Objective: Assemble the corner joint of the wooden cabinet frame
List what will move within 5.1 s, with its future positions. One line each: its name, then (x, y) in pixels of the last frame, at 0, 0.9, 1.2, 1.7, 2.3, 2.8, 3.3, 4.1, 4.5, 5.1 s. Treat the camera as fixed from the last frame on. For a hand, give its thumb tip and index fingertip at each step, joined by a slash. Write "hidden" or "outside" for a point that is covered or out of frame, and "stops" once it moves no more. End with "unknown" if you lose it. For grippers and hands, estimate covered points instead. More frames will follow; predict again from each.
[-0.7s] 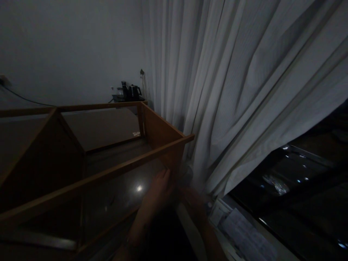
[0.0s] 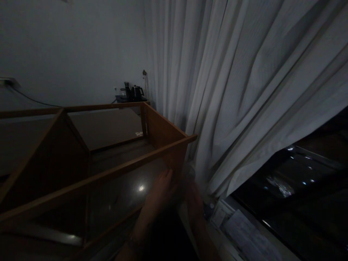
left hand: (176, 183)/(176, 174) (176, 183)/(176, 175) (176, 184)/(176, 175) (175, 183)/(175, 173) (175, 183)/(175, 174) (175, 183)/(175, 174) (177, 185)/(175, 174) (177, 184)/(173, 176) (177, 192)/(184, 185) (179, 191)/(182, 186)
right hand: (190, 187)/(188, 180) (188, 192)/(184, 192) (188, 191)/(184, 188) (188, 190)/(185, 188) (184, 196)/(181, 188) (184, 195)/(180, 190) (189, 188)/(183, 188) (190, 187)/(188, 192) (190, 187)/(188, 191) (189, 192)/(188, 187)

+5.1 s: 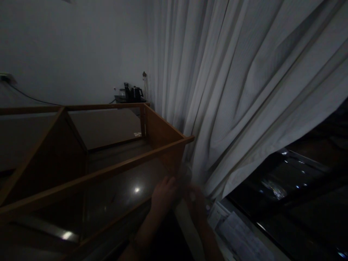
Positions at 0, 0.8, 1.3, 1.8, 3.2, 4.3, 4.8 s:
left hand: (175, 190)/(179, 186) (172, 187)/(170, 179) (176, 182)/(173, 179) (175, 183)/(172, 178) (176, 182)/(172, 179) (177, 182)/(172, 178) (174, 183)/(170, 177)
right hand: (185, 191)/(185, 187) (185, 193)/(181, 192) (184, 189)/(181, 187) (182, 193)/(178, 188) (186, 188)/(184, 182) (185, 189)/(182, 192) (184, 187)/(181, 192)

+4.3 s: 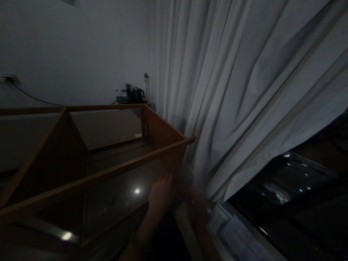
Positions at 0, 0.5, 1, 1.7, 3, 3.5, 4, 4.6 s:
left hand: (178, 185)/(173, 180) (175, 186)/(171, 179) (180, 191)/(183, 186) (179, 189)/(182, 187) (173, 185)/(171, 179) stops
right hand: (186, 192)/(183, 195) (185, 191)/(182, 195) (186, 191)/(183, 194) (189, 199)/(180, 194) (184, 192)/(182, 193) (186, 193)/(182, 190) (185, 192)/(183, 192) (184, 190)/(181, 201)

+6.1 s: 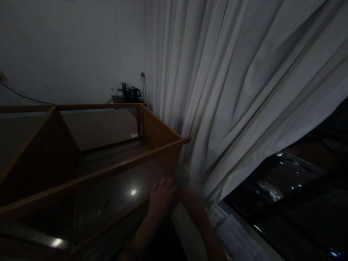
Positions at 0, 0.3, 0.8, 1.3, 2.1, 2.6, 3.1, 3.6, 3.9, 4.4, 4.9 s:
small screwdriver: hidden hidden hidden hidden hidden hidden (190, 200) (197, 220) hidden hidden hidden
left hand: (174, 191)/(177, 186) (169, 190)/(168, 184) (171, 186)/(169, 182) (170, 189)/(167, 179) stops
right hand: (184, 200)/(177, 194) (183, 201)/(176, 195) (181, 199)/(174, 195) (182, 191)/(178, 190) (182, 196)/(178, 191) (181, 191)/(177, 195) (180, 191)/(179, 190) (182, 197)/(176, 191) (181, 197)/(176, 192) (178, 192)/(175, 193) (183, 189)/(181, 185)

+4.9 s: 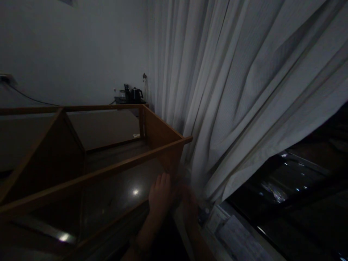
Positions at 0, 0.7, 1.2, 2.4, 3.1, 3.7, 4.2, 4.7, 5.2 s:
left hand: (175, 186)/(169, 177) (172, 188)/(172, 181) (173, 192)/(178, 183) (175, 188)/(178, 184) (176, 193)/(179, 184) stops
right hand: (185, 188)/(183, 184) (185, 189)/(183, 192) (184, 189)/(182, 191) (184, 193)/(181, 191) (181, 192)/(177, 197) (182, 200)/(178, 195) (183, 191)/(179, 194) (184, 197)/(180, 189) (183, 193)/(180, 194)

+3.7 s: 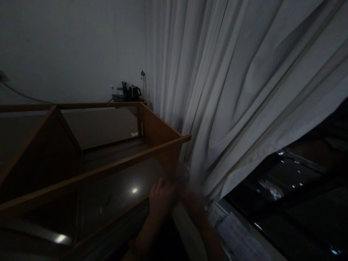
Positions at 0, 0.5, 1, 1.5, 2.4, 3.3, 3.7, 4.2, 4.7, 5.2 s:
right hand: (181, 199)/(176, 194) (181, 190)/(178, 192) (183, 195)/(178, 188) (182, 192)/(179, 193) (181, 198)/(174, 195) (181, 192)/(179, 188) stops

